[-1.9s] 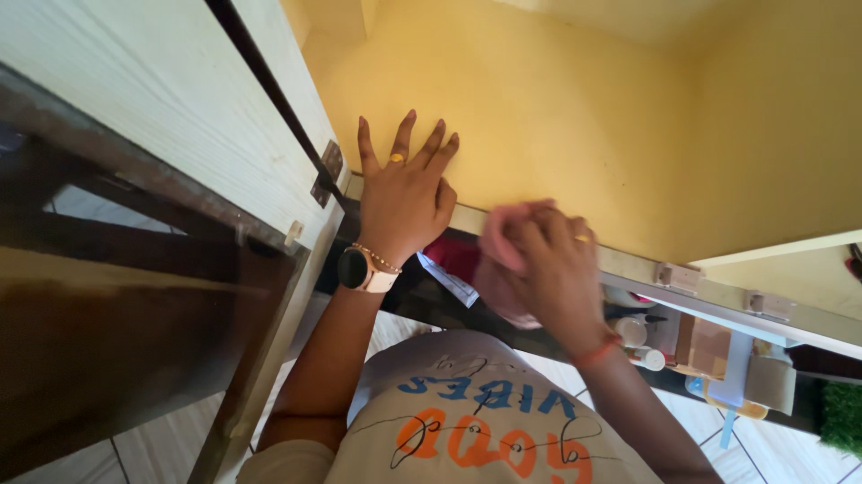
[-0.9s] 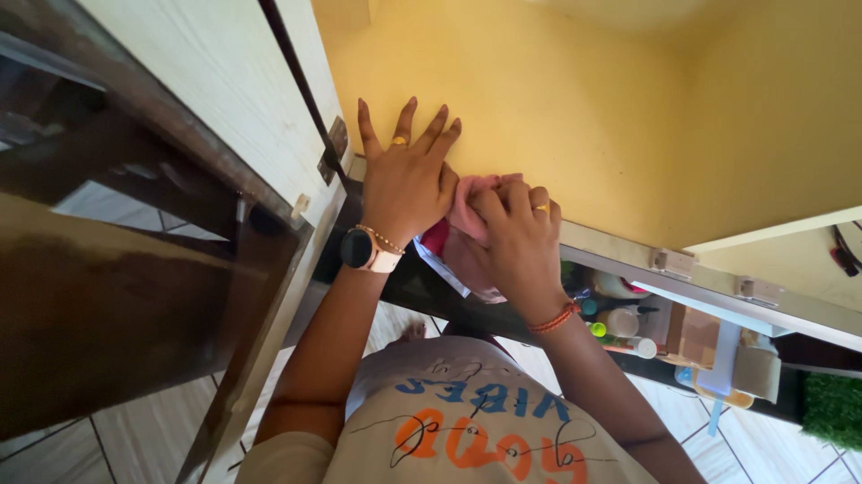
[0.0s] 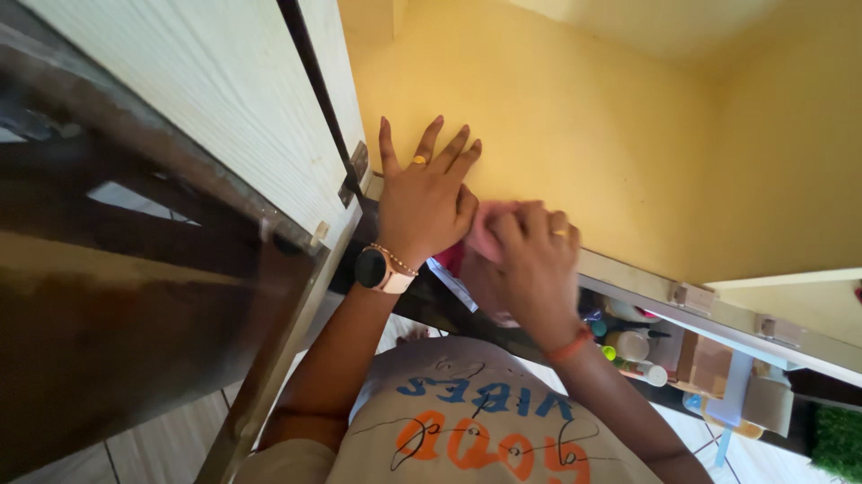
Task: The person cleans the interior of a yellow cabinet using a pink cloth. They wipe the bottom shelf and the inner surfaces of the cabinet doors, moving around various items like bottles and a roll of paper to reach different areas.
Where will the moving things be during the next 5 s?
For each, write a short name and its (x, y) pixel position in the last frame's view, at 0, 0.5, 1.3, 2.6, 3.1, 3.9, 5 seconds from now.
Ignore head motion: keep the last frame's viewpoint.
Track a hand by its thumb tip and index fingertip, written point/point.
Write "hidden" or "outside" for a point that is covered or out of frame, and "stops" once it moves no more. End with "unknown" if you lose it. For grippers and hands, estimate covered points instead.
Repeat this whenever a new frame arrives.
pink cloth: (485, 258) (528, 277) (483, 261) (478, 258) (556, 290) (477, 263) (487, 261)
right hand: (486, 255)/(501, 221) (527, 272)/(543, 239) (480, 255)/(498, 221) (476, 254)/(491, 217) (553, 287)/(571, 253) (471, 254)/(485, 230) (487, 262)/(499, 226)

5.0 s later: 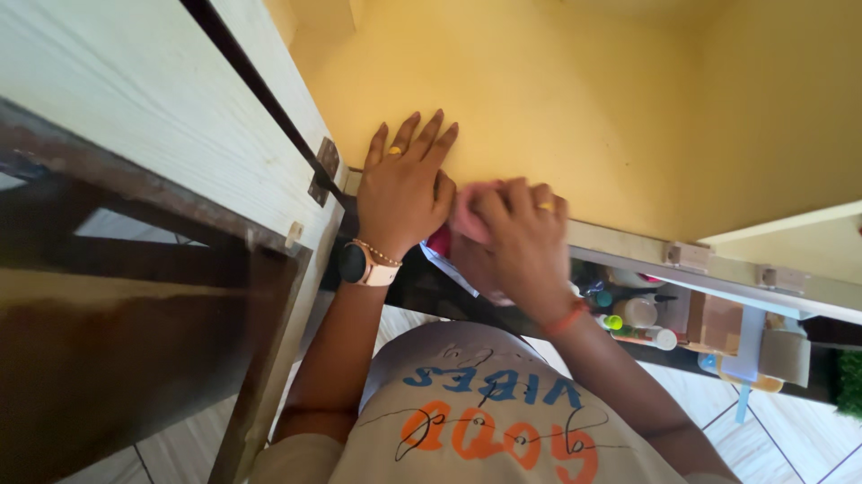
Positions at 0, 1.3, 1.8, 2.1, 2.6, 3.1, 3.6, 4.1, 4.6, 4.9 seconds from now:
pink cloth: (473, 239) (471, 246) (546, 265) (528, 271) (503, 266) (499, 265) (576, 276) (482, 261) (530, 270) (547, 270)
left hand: (440, 174)/(451, 126) (455, 180)/(441, 116) stops
right hand: (474, 240)/(481, 202) (465, 236)/(482, 202) (546, 257)/(571, 215) (526, 233)/(530, 203) (493, 217)/(488, 197) (483, 206)/(473, 187) (561, 215)/(560, 199) (460, 199)/(461, 186) (519, 214)/(514, 196) (534, 217)/(529, 201)

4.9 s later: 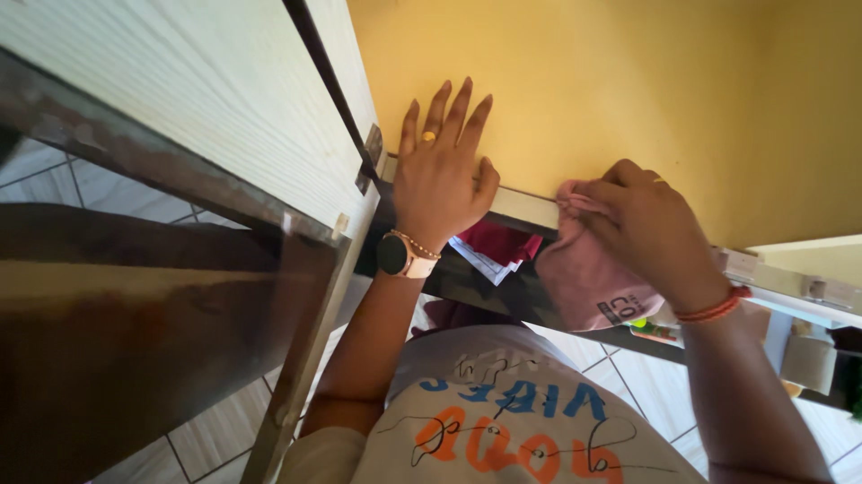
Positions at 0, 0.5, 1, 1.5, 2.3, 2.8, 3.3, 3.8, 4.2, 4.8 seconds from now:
pink cloth: (589, 266) (532, 247) (627, 274) (532, 252) (564, 257) (578, 258) (562, 251) (548, 248) (613, 270) (545, 247)
right hand: (578, 209)/(573, 192) (512, 188)/(515, 175) (618, 216)/(622, 207) (514, 191)/(516, 179) (547, 197)/(552, 181) (568, 202)/(572, 186) (549, 192)/(556, 179) (541, 193)/(544, 178) (608, 216)/(615, 196) (530, 192)/(528, 172)

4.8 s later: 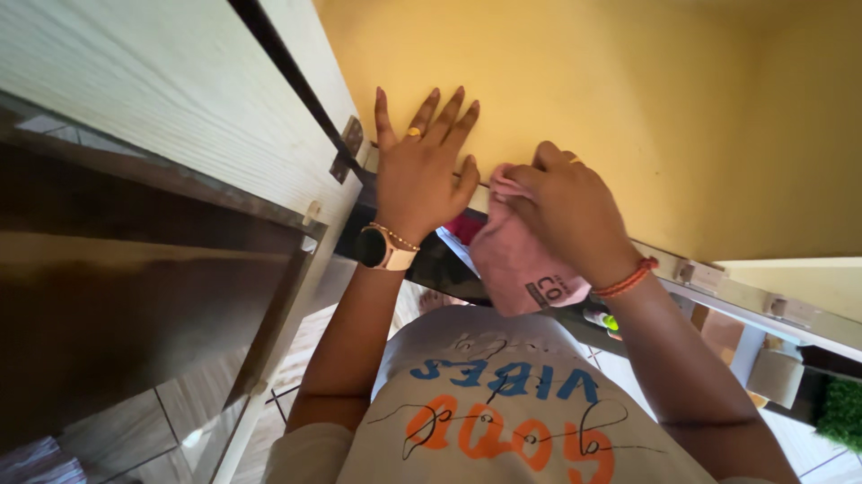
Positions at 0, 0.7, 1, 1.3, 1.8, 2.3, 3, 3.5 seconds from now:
pink cloth: (517, 253) (555, 267) (498, 246) (534, 259) (556, 270) (515, 253) (531, 260) (547, 263)
right hand: (506, 198)/(506, 178) (550, 213)/(555, 191) (487, 188)/(494, 173) (531, 208)/(540, 189) (555, 213)/(561, 194) (507, 197)/(522, 185) (526, 203)/(531, 183) (547, 213)/(553, 190)

